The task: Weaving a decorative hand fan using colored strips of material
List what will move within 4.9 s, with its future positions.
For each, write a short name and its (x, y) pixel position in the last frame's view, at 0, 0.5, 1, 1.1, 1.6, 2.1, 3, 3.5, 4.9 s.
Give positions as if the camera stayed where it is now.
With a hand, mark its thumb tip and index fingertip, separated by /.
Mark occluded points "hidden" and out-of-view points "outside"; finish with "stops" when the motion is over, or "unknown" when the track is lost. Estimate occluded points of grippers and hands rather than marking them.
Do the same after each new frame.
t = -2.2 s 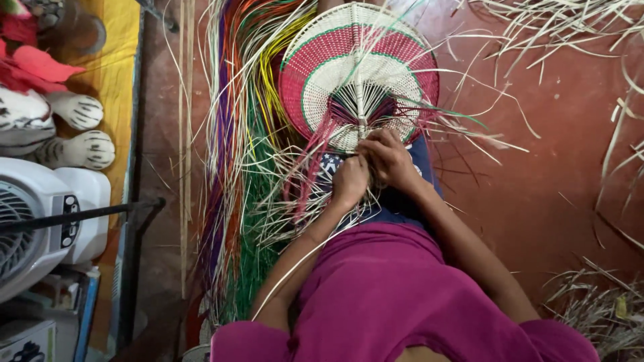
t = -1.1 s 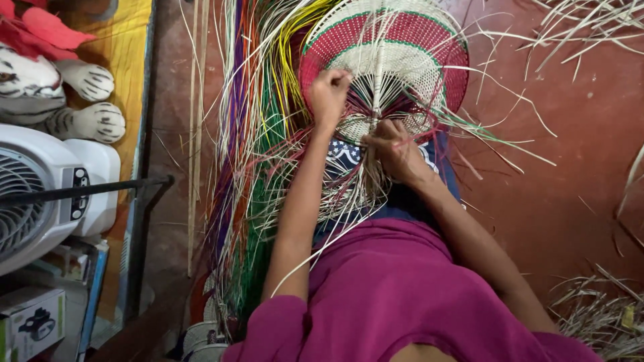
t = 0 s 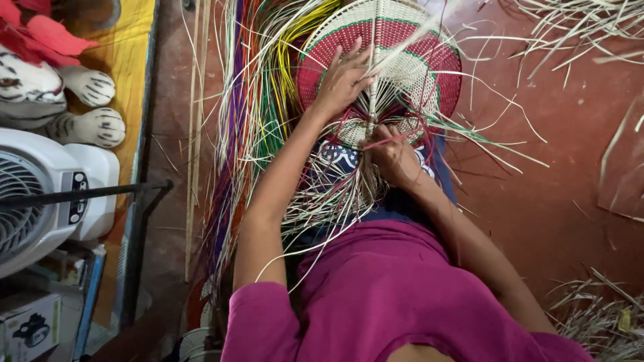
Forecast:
left hand: (372, 80)/(376, 71) (360, 59)/(368, 70) (367, 48)/(374, 49) (381, 50)/(383, 50) (366, 86)/(362, 70) (355, 84)/(353, 74) (299, 76)/(299, 66) (353, 94)/(358, 82) (378, 91)/(372, 84)
right hand: (371, 149)/(362, 145) (369, 146)/(362, 129) (362, 92)/(362, 67) (359, 90)/(364, 66) (360, 75)/(364, 80) (361, 77)/(362, 81) (368, 75)/(367, 76) (371, 98)/(369, 100) (560, 108)/(538, 110)

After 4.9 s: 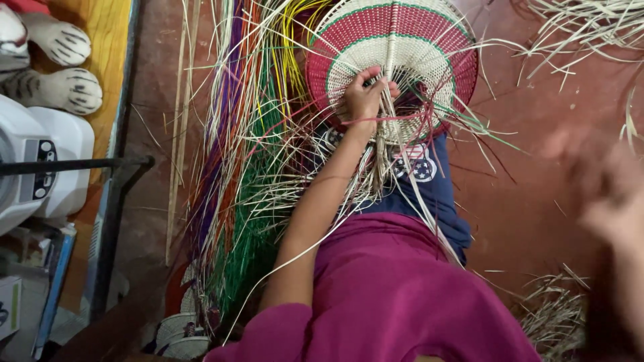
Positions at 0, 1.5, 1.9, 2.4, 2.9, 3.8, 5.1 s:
left hand: (386, 78)/(380, 71) (383, 84)/(374, 70) (383, 82)/(373, 71) (381, 84)/(373, 73) (385, 88)/(389, 79) (387, 93)/(391, 84) (392, 92)/(392, 96)
right hand: (584, 114)/(562, 113) (392, 96)/(394, 93) (391, 122)/(392, 115) (387, 167)/(387, 165) (486, 219)/(468, 206) (412, 65)/(424, 70) (344, 179)/(344, 176)

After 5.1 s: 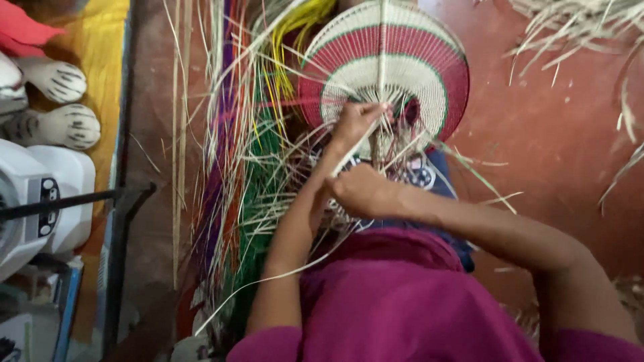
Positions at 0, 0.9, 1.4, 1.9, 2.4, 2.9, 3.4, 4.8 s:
round red and cream woven hand fan: (383, 78) (397, 90) (397, 87) (406, 88) (404, 87) (400, 85) (385, 88) (401, 92)
left hand: (385, 103)/(386, 106) (387, 115)/(393, 122) (391, 113)/(396, 120) (400, 118)/(406, 126) (401, 114)/(406, 120) (396, 108)/(400, 112) (383, 108)/(390, 110) (387, 115)/(390, 120)
right hand: (344, 192)/(345, 189) (382, 122)/(385, 121) (456, 177)/(445, 171) (527, 95)/(508, 80) (415, 143)/(418, 152) (393, 129)/(397, 123) (390, 134)/(390, 125) (405, 132)/(403, 135)

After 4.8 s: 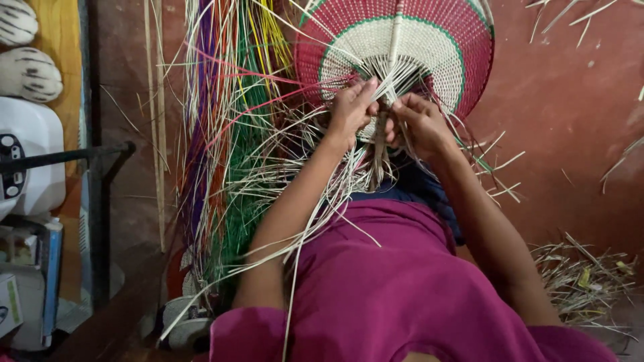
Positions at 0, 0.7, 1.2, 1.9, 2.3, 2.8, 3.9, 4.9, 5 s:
left hand: (376, 83)/(380, 88) (382, 91)/(383, 97) (376, 72)/(374, 84) (384, 92)/(390, 101) (384, 101)/(388, 102) (382, 96)/(386, 100) (381, 90)/(376, 99) (389, 89)/(379, 104) (387, 89)/(376, 103)
right hand: (394, 104)/(393, 106) (383, 105)/(386, 107) (383, 109)/(388, 112) (382, 102)/(382, 111) (386, 109)/(381, 123) (384, 124)/(385, 132) (391, 68)/(375, 73) (413, 108)/(412, 106) (414, 105)/(415, 103)

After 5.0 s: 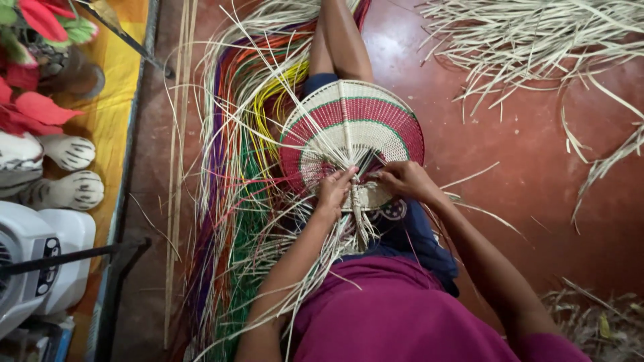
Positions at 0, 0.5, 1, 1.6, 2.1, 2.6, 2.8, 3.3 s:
round red and cream woven hand fan: (351, 146) (355, 148) (358, 146) (362, 151) (354, 153) (370, 139) stops
left hand: (356, 168)/(350, 179) (359, 171)/(359, 176) (363, 170)/(358, 177) (360, 170)/(364, 179) (356, 180)/(359, 185) (366, 163)/(369, 168) (362, 167)/(365, 170) (363, 167)/(363, 171)
right hand: (380, 177)/(382, 176) (385, 159)/(395, 156) (393, 166)/(394, 164) (343, 215)/(343, 218) (377, 202)/(387, 161) (439, 185)/(441, 181) (425, 199)/(436, 171) (440, 175)/(442, 169)

